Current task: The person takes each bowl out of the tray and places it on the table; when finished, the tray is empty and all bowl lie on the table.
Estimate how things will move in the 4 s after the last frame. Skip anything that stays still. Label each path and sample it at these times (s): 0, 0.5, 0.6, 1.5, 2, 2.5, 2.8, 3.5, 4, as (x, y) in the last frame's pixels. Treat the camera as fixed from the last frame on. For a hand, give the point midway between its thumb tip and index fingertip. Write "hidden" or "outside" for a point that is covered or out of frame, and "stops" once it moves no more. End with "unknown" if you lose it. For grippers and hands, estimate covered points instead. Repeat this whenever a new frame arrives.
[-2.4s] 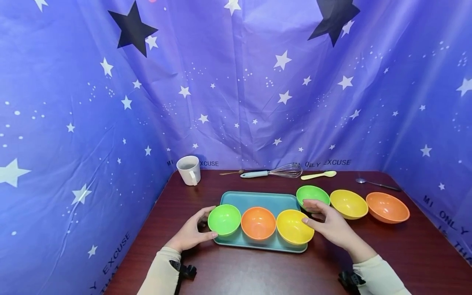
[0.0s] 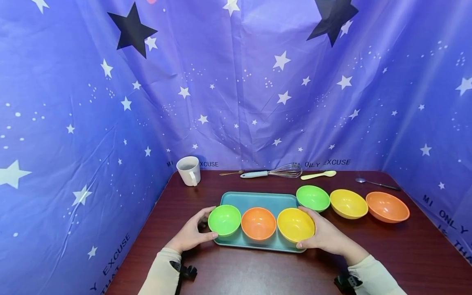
yellow plastic bowl: (296, 225) (298, 223) (299, 222) (319, 228) stops
right hand: (302, 226) (304, 223) (305, 222) (325, 227) (329, 230) (329, 230) (330, 229) (333, 224) (332, 210)

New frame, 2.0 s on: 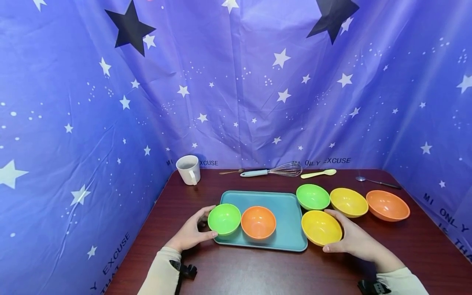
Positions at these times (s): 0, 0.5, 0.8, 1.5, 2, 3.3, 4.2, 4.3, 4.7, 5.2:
right hand: (329, 229) (329, 229) (330, 228) (333, 223) (332, 209) (283, 206) (265, 218) (265, 220) (262, 223) (263, 223)

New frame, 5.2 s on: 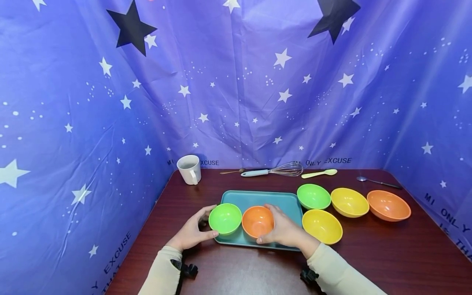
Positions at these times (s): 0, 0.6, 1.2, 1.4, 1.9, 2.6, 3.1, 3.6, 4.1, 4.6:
orange plastic bowl: (259, 222) (259, 221) (263, 214) (266, 211) (285, 207) (317, 204) (341, 204) (362, 210) (367, 217) (371, 224)
right hand: (264, 223) (264, 222) (268, 215) (272, 212) (290, 207) (324, 204) (348, 205) (370, 211) (376, 216) (380, 223)

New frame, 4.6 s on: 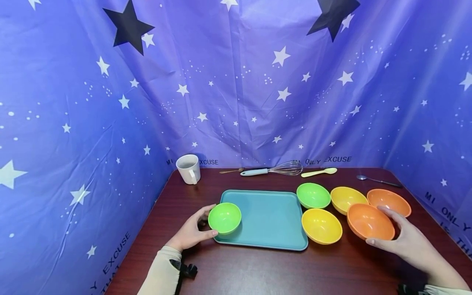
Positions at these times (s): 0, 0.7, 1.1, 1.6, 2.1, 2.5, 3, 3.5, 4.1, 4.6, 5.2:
orange plastic bowl: (371, 223) (369, 232) stops
left hand: (219, 220) (219, 220) (219, 220) (219, 220) (219, 220) (219, 220) (218, 226) (219, 232) stops
right hand: (380, 222) (378, 232) (377, 233) (377, 233) (376, 232) (378, 224) (382, 202) (343, 189) (300, 194) (273, 199) (247, 206)

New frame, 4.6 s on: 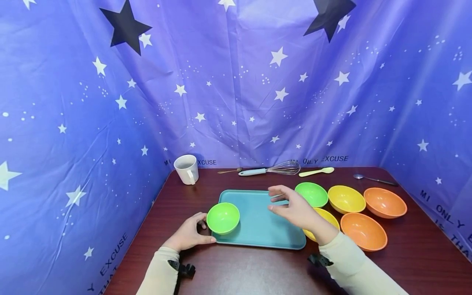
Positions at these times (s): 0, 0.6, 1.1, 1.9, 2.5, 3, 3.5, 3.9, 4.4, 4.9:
green plastic bowl: (223, 219) (223, 219) (223, 219) (223, 218) (223, 218) (225, 216) (238, 204) (259, 198) (287, 195) (313, 192)
right hand: (271, 199) (246, 206) (241, 207) (237, 209) (236, 210) (238, 208) (253, 197) (273, 191) (303, 189) (330, 187)

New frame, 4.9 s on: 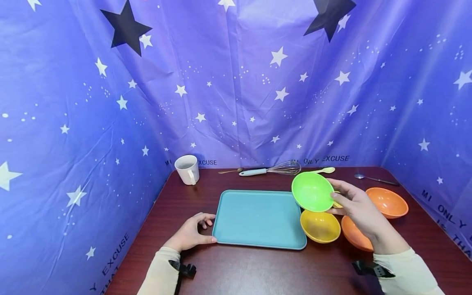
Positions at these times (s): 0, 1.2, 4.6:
green plastic bowl: (313, 192) (393, 205) hidden
right hand: (331, 187) (419, 207) unknown

